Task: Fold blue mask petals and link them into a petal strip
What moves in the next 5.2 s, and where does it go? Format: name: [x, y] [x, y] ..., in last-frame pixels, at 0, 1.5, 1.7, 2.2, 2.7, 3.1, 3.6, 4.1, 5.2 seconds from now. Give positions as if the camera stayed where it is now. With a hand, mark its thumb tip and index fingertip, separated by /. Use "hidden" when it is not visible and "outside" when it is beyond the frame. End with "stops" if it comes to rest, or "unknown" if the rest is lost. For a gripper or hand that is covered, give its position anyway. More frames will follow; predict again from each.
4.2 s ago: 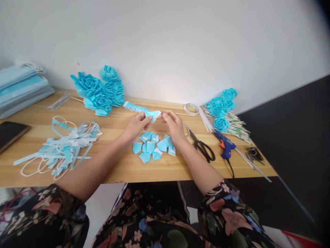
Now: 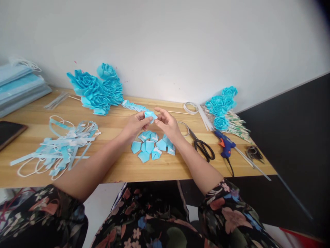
small piece of white tape: hidden hidden hidden hidden hidden [193, 126] [164, 122] [156, 121] [154, 119]
right hand: [154, 120]/[154, 109] [161, 115]/[159, 105] [190, 107]/[186, 100] [193, 131]/[191, 131] [192, 130]/[190, 130] [196, 128]/[194, 129] [167, 122]/[164, 123] [162, 121]/[157, 121] [159, 121]/[155, 121]

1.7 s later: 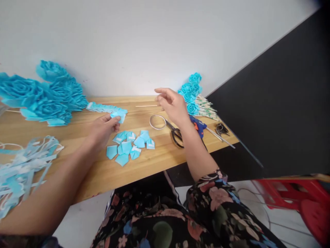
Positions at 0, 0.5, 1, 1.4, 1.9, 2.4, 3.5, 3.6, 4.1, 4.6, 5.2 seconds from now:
folded blue mask petal: [119, 116] [120, 118] [121, 119] [121, 119] [124, 119] [121, 119] [120, 118] [120, 118] [120, 118] [124, 119] [129, 119]
small piece of white tape: hidden hidden hidden [168, 117] [134, 119] [125, 120] [124, 119] [124, 119] [124, 120] [127, 121] hidden
left hand: [121, 118]/[117, 122] [122, 119]/[118, 124] [124, 121]/[120, 125] [125, 120]/[121, 125] [126, 120]/[122, 125] [125, 119]/[121, 123] [124, 118]/[121, 123] [123, 119]/[121, 123] [124, 118]/[123, 122] [126, 119]/[125, 123] [127, 119]/[126, 126]
right hand: [158, 99]/[153, 93] [169, 121]/[168, 122] [168, 121]/[167, 121] [171, 118]/[170, 120] [137, 119]/[133, 120] [132, 119]/[127, 120] [130, 119]/[125, 120] [130, 119]/[125, 120] [131, 120]/[125, 121] [132, 118]/[127, 109] [132, 120]/[128, 106]

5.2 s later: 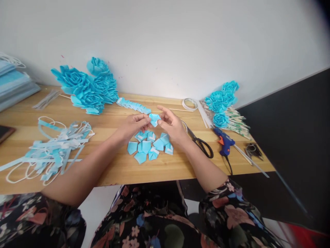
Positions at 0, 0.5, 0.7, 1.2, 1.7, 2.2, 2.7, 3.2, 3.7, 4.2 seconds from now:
left hand: [154, 120]/[150, 126] [153, 121]/[147, 123] [153, 122]/[149, 124] [153, 120]/[148, 126] [154, 124]/[149, 127] [153, 124]/[150, 127] [154, 120]/[151, 126] [154, 124]/[149, 126] [155, 128]/[149, 129] [153, 122]/[148, 124]
right hand: [157, 122]/[155, 107] [156, 122]/[154, 108] [155, 123]/[153, 109] [157, 122]/[154, 109] [154, 125]/[151, 111] [156, 125]/[153, 109] [160, 120]/[158, 108] [159, 120]/[155, 110] [160, 119]/[154, 111] [162, 116]/[156, 115]

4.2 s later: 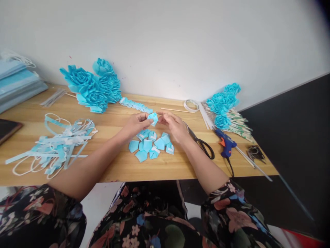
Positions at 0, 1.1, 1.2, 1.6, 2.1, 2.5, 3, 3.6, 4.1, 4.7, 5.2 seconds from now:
folded blue mask petal: [153, 118] [157, 117] [157, 117] [157, 117] [151, 112] [150, 120] [156, 117] [153, 115] [154, 117] stops
left hand: [155, 121]/[150, 123] [155, 121]/[151, 123] [155, 121]/[152, 123] [154, 121]/[150, 124] [148, 114]/[143, 119] [148, 119]/[142, 124] [152, 118]/[147, 122] [151, 119]/[147, 123] [153, 121]/[150, 124] stops
right hand: [164, 115]/[157, 114] [156, 122]/[159, 125] [157, 122]/[159, 125] [157, 122]/[160, 126] [162, 118]/[157, 112] [166, 114]/[162, 110] [158, 122]/[156, 109] [161, 119]/[159, 120] [158, 123]/[155, 124] stops

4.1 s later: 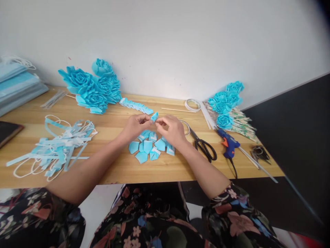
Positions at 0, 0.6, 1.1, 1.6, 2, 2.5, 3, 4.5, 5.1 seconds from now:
folded blue mask petal: [154, 117] [154, 118] [154, 118] [153, 116] [151, 112] [155, 117] [163, 111] [169, 108] [165, 97]
left hand: [153, 122]/[150, 125] [154, 122]/[151, 126] [154, 122]/[152, 126] [154, 121]/[149, 125] [149, 117]/[145, 122] [152, 120]/[147, 126] [143, 113]/[143, 115] [147, 111]/[149, 110] [147, 111]/[151, 109]
right hand: [158, 124]/[155, 124] [158, 123]/[156, 125] [157, 123]/[155, 125] [159, 122]/[156, 123] [164, 119]/[160, 121] [162, 116]/[159, 116] [168, 113]/[167, 112] [174, 109]/[174, 109] [167, 101]/[169, 98]

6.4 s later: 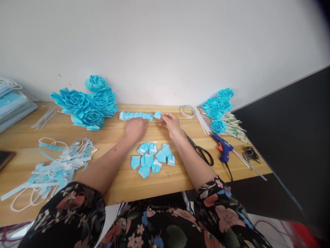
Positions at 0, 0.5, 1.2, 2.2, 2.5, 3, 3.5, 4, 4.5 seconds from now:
folded blue mask petal: [158, 115] [152, 116] [151, 116] [155, 116] [154, 116] [155, 116] [157, 118] stops
left hand: [145, 123]/[146, 124] [147, 122]/[146, 124] [146, 122]/[146, 124] [147, 122]/[148, 123] [147, 122]/[150, 119] [148, 123]/[150, 121] [147, 123]/[148, 123] [147, 123]/[149, 123] [150, 115]/[149, 115]
right hand: [162, 116]/[161, 115] [158, 118]/[158, 115] [158, 118]/[156, 116] [161, 117]/[159, 114] [161, 117]/[159, 115] [161, 117]/[157, 116] [167, 113]/[163, 111] [157, 112]/[154, 112] [157, 118]/[153, 116]

